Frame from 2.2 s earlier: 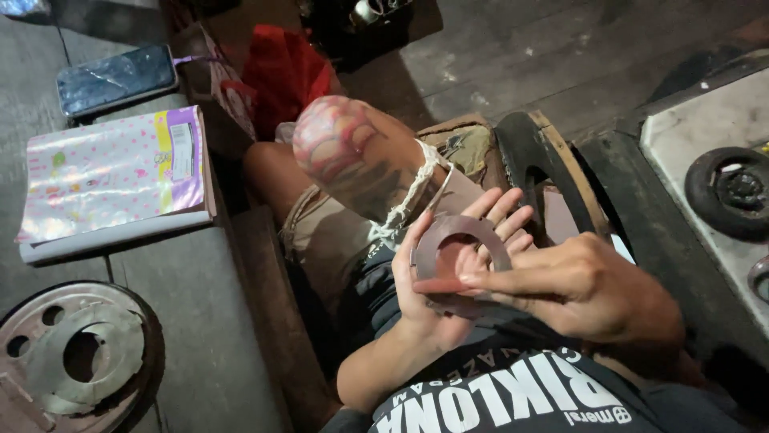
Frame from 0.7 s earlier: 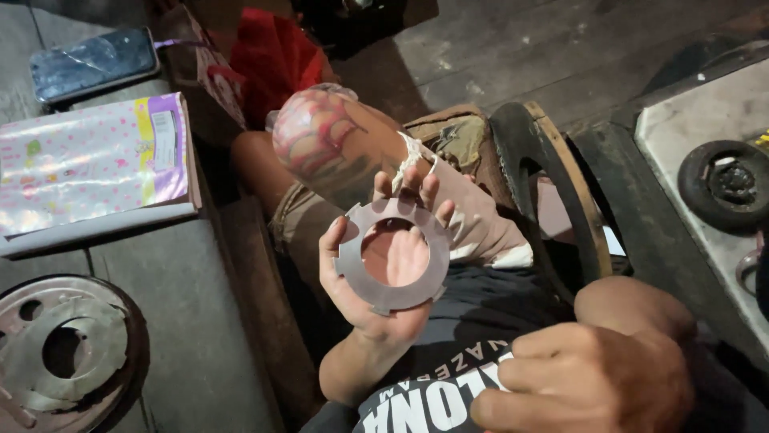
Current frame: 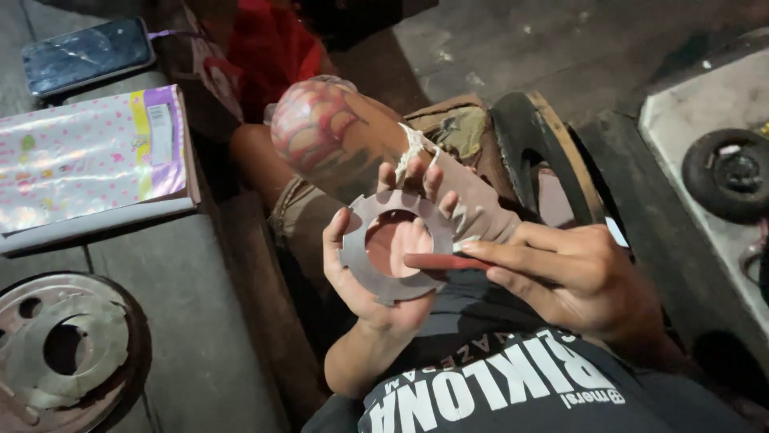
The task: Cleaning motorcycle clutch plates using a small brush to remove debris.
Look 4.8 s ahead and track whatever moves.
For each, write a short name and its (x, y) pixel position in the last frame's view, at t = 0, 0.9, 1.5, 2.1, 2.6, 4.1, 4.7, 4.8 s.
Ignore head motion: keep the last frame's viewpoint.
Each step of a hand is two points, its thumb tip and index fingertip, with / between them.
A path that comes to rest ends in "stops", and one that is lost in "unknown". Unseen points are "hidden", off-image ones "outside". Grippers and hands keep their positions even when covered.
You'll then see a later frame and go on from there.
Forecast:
notched metal clutch plate ring: (398, 247) (396, 241) (391, 242) (403, 243) (418, 247) (398, 237) stops
small red-handled brush: (459, 262) (479, 236) (468, 272) (485, 230) (473, 221) (484, 251) (489, 233) (480, 271)
left hand: (345, 212)/(387, 167) (345, 210)/(384, 168) (340, 211)/(377, 170) (350, 214)/(406, 149) (365, 217)/(429, 146) (344, 208)/(401, 140) stops
right hand: (496, 275)/(472, 252) (507, 255)/(481, 233) (504, 289)/(474, 270) (516, 250)/(489, 227) (503, 240)/(481, 218) (509, 269)/(488, 257) (517, 251)/(491, 230) (511, 289)/(484, 268)

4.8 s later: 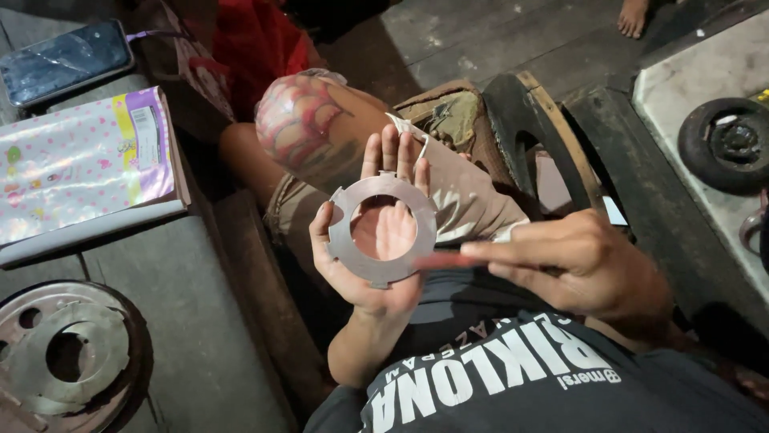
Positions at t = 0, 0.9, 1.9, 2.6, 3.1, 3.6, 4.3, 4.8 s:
notched metal clutch plate ring: (382, 229) (372, 228) (385, 233) (387, 234) (398, 234) (426, 242) (423, 232) (424, 227)
small red-handled brush: (466, 259) (462, 215) (461, 207) (444, 197) (463, 214) (450, 196) (429, 211) (428, 218)
left hand: (325, 205)/(375, 133) (313, 207)/(355, 131) (322, 213)/(371, 135) (331, 211)/(390, 132) (341, 212)/(399, 131) (374, 210)/(436, 142) (373, 197)/(441, 132) (379, 175)/(451, 130)
right hand: (499, 275)/(470, 256) (493, 236)/(469, 209) (498, 229)/(473, 201) (469, 217)/(450, 192) (497, 235)/(478, 208) (477, 215)/(460, 189) (463, 231)/(437, 207) (466, 240)/(441, 217)

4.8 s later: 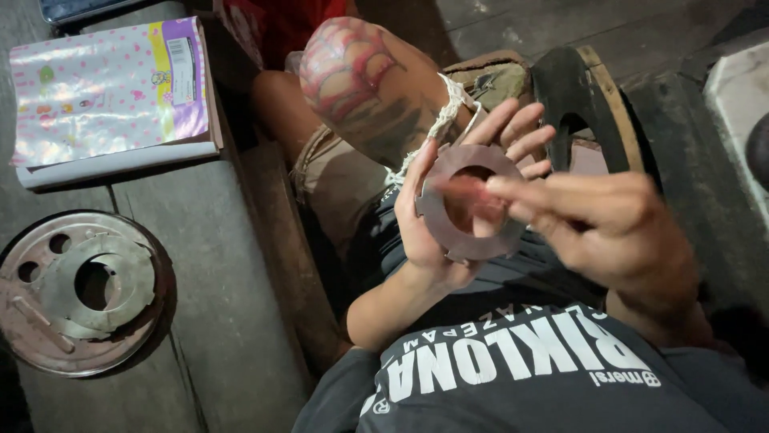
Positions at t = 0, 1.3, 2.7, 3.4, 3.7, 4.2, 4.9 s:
notched metal clutch plate ring: (472, 202) (449, 199) (442, 197) (437, 206) (439, 201) (466, 201) (479, 205)
small red-handled brush: (481, 192) (497, 228) (489, 247) (524, 215) (515, 241) (472, 230) (493, 182)
left hand: (432, 140)/(518, 99) (403, 145)/(461, 98) (391, 155)/(434, 107) (374, 160)/(430, 112) (383, 155)/(429, 107) (426, 152)/(484, 113) (443, 133)/(509, 109)
right hand: (519, 220)/(496, 192) (545, 258)/(508, 229) (543, 264)/(505, 243) (561, 239)/(533, 213) (564, 262)/(530, 238) (512, 247)/(486, 229) (521, 206)/(505, 189)

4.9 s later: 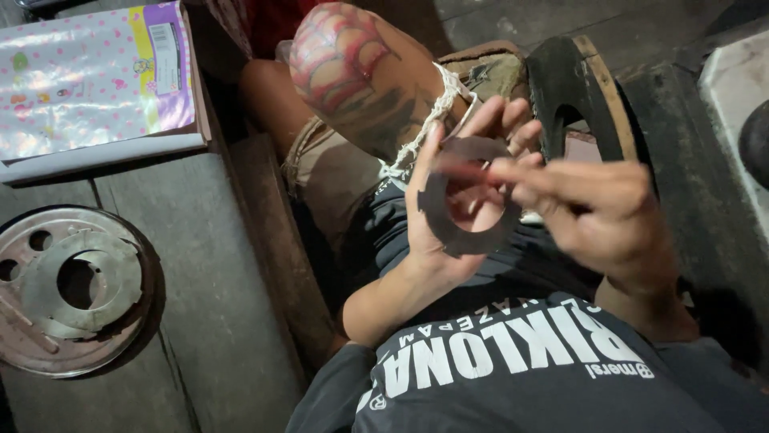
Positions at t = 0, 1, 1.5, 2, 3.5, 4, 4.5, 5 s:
notched metal clutch plate ring: (471, 197) (461, 195) (465, 197) (461, 199) (468, 202) (464, 201) (444, 197) (432, 195)
small red-handled brush: (485, 174) (473, 191) (485, 156) (480, 181) (484, 181) (478, 228) (520, 202) (509, 204)
left hand: (435, 124)/(501, 98) (425, 129)/(486, 96) (444, 142)/(493, 101) (427, 132)/(492, 100) (438, 139)/(499, 116) (431, 134)/(494, 113) (401, 138)/(454, 110) (375, 144)/(416, 135)
right hand: (514, 199)/(498, 181) (501, 220)/(478, 197) (514, 182)/(501, 161) (508, 207)/(491, 189) (513, 205)/(492, 177) (534, 248)/(497, 221) (562, 224)/(532, 200) (544, 229)/(519, 212)

